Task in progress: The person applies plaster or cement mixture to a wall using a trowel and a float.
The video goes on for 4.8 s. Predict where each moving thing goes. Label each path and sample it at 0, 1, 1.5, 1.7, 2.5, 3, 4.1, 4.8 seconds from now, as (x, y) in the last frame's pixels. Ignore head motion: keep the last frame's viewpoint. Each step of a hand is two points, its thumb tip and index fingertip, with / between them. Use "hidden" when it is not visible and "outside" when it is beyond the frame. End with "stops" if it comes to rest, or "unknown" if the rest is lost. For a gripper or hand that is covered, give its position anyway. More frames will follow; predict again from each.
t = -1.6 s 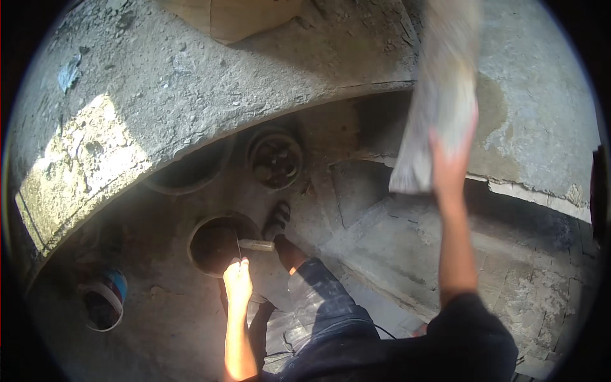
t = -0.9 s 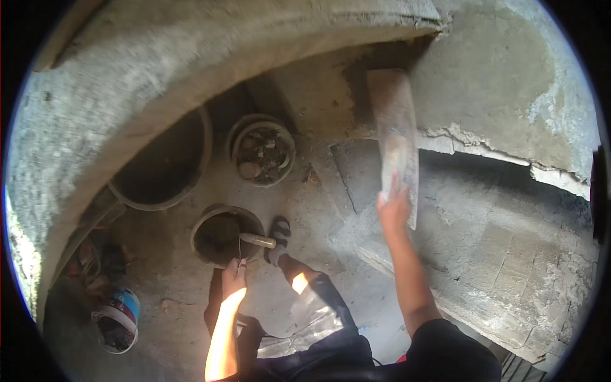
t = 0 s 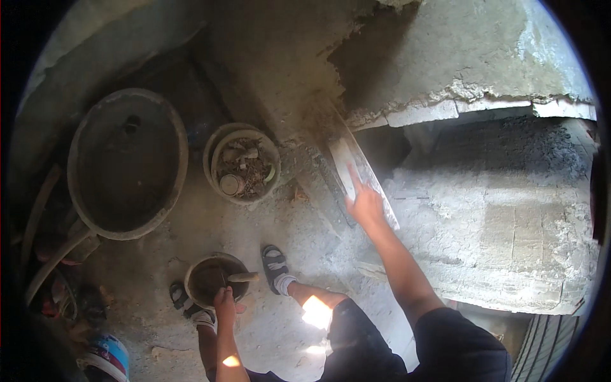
long rectangular plastering float: (355, 168) (399, 143) (403, 129) (382, 148) (390, 160) (358, 180) (402, 139) (388, 191)
small mortar bucket with wire handle: (217, 281) (208, 280) (202, 277) (202, 279) (201, 278) (200, 285) (202, 289) (194, 299)
pointed trowel with wooden handle: (236, 278) (226, 276) (220, 271) (219, 274) (219, 274) (218, 281) (219, 284) (210, 289)
left hand: (228, 288)/(229, 298) (216, 287)/(219, 294) (218, 288)/(217, 296) (217, 288)/(216, 297) (218, 289)/(217, 297) (217, 290)/(215, 299) (221, 296)/(220, 304) (206, 312)/(206, 321)
right hand: (352, 199)/(354, 164) (390, 196)/(403, 167) (398, 187)/(415, 156) (377, 193)/(384, 159) (396, 216)/(411, 184) (368, 208)/(366, 173) (404, 189)/(420, 157) (399, 241)/(415, 224)

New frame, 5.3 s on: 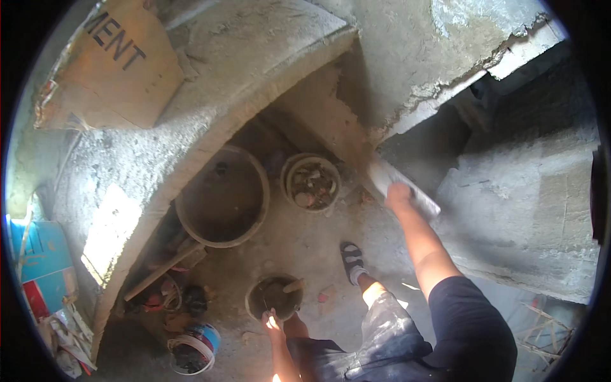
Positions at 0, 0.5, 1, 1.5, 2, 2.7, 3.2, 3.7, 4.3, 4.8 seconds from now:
long rectangular plastering float: (396, 184) (414, 304) (338, 54) outside outside outside hidden hidden hidden hidden
small mortar bucket with wire handle: (274, 299) (237, 320) (217, 329) (320, 300) (430, 251) (469, 185) (462, 120) (460, 51) outside outside
pointed trowel with wooden handle: (288, 288) (255, 306) (254, 331) (340, 320) (431, 285) (468, 213) (473, 145) (471, 63) outside outside
left hand: (270, 308)/(271, 317) (237, 321)/(236, 330) (219, 326)/(224, 331) (338, 308)/(325, 303) (437, 271)/(426, 261) (480, 200)/(464, 194) (476, 128)/(463, 131) (461, 47)/(453, 54) outside/(420, 1) outside
right hand: (389, 200)/(395, 193) (419, 327)/(431, 321) (398, 79)/(408, 36) (390, 291)/(393, 281) (398, 351)/(395, 348) (448, 308)/(446, 307) (497, 221)/(496, 224) (494, 96)/(492, 95) outside outside

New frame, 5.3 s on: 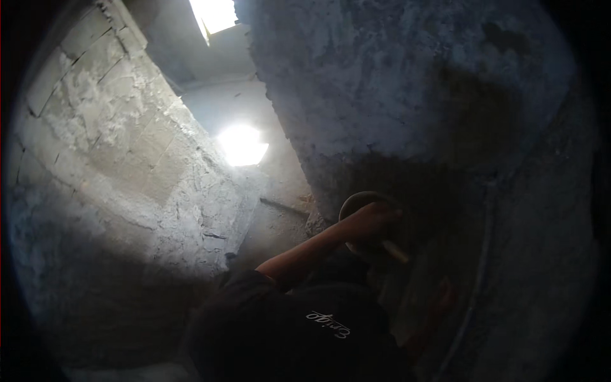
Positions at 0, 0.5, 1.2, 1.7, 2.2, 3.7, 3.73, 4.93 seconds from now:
small mortar bucket with wire handle: (370, 223) (379, 215) (394, 214) (397, 208) (396, 207) (456, 208) stops
pointed trowel with wooden handle: (390, 248) (407, 221) (421, 225) (421, 220) (418, 217) (470, 216) stops
left hand: (399, 217)/(398, 218) (397, 194)/(397, 189) (410, 201)/(408, 193) (412, 200)/(410, 196) (386, 178)/(384, 179) (453, 271)/(464, 266) (453, 271)/(464, 266) (452, 269)/(465, 258)
right hand: (443, 288)/(446, 283) (460, 289)/(464, 284) (457, 294)/(461, 289) (455, 304)/(459, 300) (447, 295)/(455, 290) (441, 264)/(453, 265) (441, 264)/(453, 265) (444, 263)/(459, 247)

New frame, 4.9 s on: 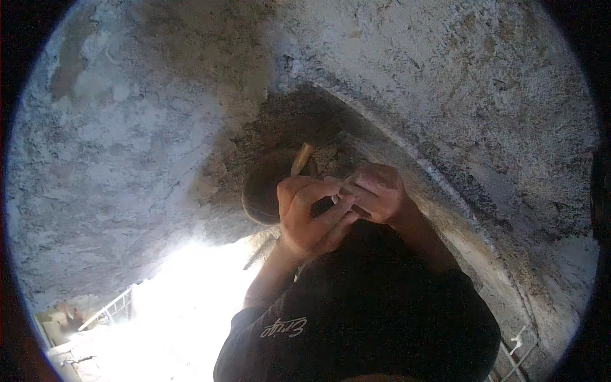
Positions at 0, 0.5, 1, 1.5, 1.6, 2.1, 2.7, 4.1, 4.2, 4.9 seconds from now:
small mortar bucket with wire handle: (279, 186) (268, 190) (279, 188) (274, 192) (274, 190) (275, 191) (280, 200) (280, 197) (285, 192) (292, 195)
pointed trowel with wooden handle: (301, 162) (293, 160) (301, 161) (296, 172) (290, 176) (293, 186) (321, 193) (338, 193) (327, 184) (336, 187)
left hand: (356, 216)/(351, 198) (333, 210)/(324, 184) (265, 196)/(256, 197) (260, 196)/(256, 194) (260, 195)/(258, 192) (266, 185)/(274, 190) (272, 191)/(279, 202) (267, 200)/(266, 194) (260, 202)/(265, 195) (262, 206)/(267, 206)
right hand: (349, 204)/(337, 183) (348, 195)/(341, 183) (326, 167)/(321, 155) (301, 163)/(294, 146) (297, 170)/(284, 156) (306, 188)/(300, 176) (343, 202)/(344, 181) (395, 206)/(392, 193) (375, 203)/(369, 198) (357, 210)/(353, 201)

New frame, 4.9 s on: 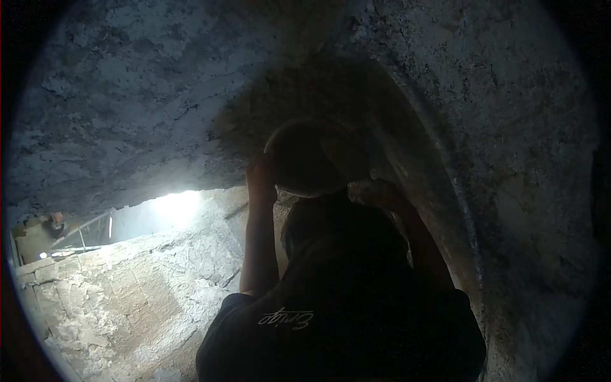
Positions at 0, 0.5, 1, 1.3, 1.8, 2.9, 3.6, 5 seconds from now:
small mortar bucket with wire handle: (305, 158) (299, 155) (298, 162) (316, 167) (325, 169) (304, 154) (293, 158) (304, 150)
pointed trowel with wooden handle: (347, 164) (385, 191) (366, 171) (335, 177) (330, 189) (346, 156) (335, 126) (348, 122)
left hand: (270, 160)/(275, 161) (265, 154)/(269, 149) (294, 172)/(299, 169) (329, 189)/(332, 190) (338, 197)/(337, 199) (283, 147)/(287, 162) (294, 157)/(299, 164) (288, 144)/(279, 121)
right hand: (362, 194)/(360, 184) (397, 219)/(398, 216) (394, 215)/(400, 197) (359, 195)/(358, 179) (338, 203)/(334, 191) (371, 203)/(378, 185) (367, 192)/(366, 173) (364, 196)/(368, 173)

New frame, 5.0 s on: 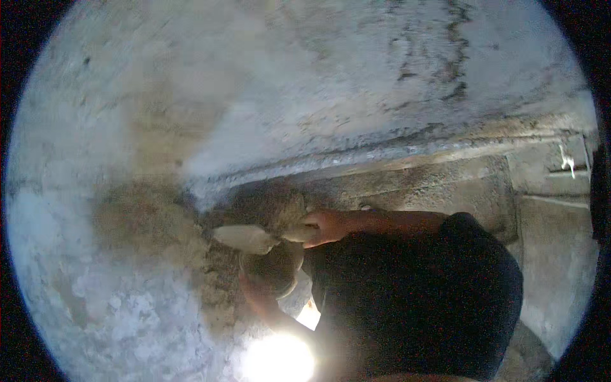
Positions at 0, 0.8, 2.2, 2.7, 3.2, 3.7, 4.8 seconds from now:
small mortar bucket with wire handle: (271, 266) (272, 271) (273, 284) (268, 288) (264, 293) (269, 299) (293, 303)
pointed trowel with wooden handle: (250, 239) (257, 236) (241, 242) (302, 258) (297, 252) (305, 238) (236, 268)
left hand: (259, 277)/(242, 273) (252, 278)/(257, 274) (282, 289)/(270, 282) (265, 288)/(277, 292) (260, 291)/(274, 296) (264, 293)/(278, 301) (280, 299)/(288, 298)
right hand: (309, 253)/(302, 233) (312, 245)/(309, 236) (297, 245)/(285, 238) (328, 247)/(314, 232) (332, 242)/(321, 227) (342, 226)/(335, 224) (292, 274)/(277, 270)

